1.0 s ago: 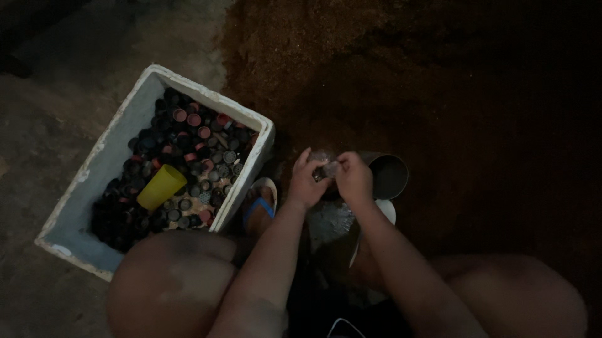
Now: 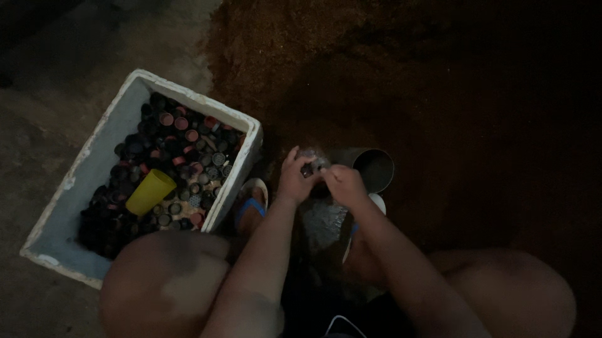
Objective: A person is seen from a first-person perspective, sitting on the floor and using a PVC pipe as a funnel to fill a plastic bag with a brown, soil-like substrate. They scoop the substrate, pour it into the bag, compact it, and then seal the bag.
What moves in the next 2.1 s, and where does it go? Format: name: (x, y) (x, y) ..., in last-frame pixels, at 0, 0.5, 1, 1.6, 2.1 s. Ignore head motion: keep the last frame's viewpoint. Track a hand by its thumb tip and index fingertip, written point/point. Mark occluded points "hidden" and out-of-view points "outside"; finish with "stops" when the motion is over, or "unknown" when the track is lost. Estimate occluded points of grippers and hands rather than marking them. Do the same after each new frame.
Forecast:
left hand: (322, 172)/(314, 161) (316, 172)/(312, 162) (312, 162)/(315, 161) (302, 155)/(307, 162) (312, 164)/(308, 176)
right hand: (323, 169)/(329, 183) (318, 173)/(318, 158) (319, 172)/(312, 157) stops

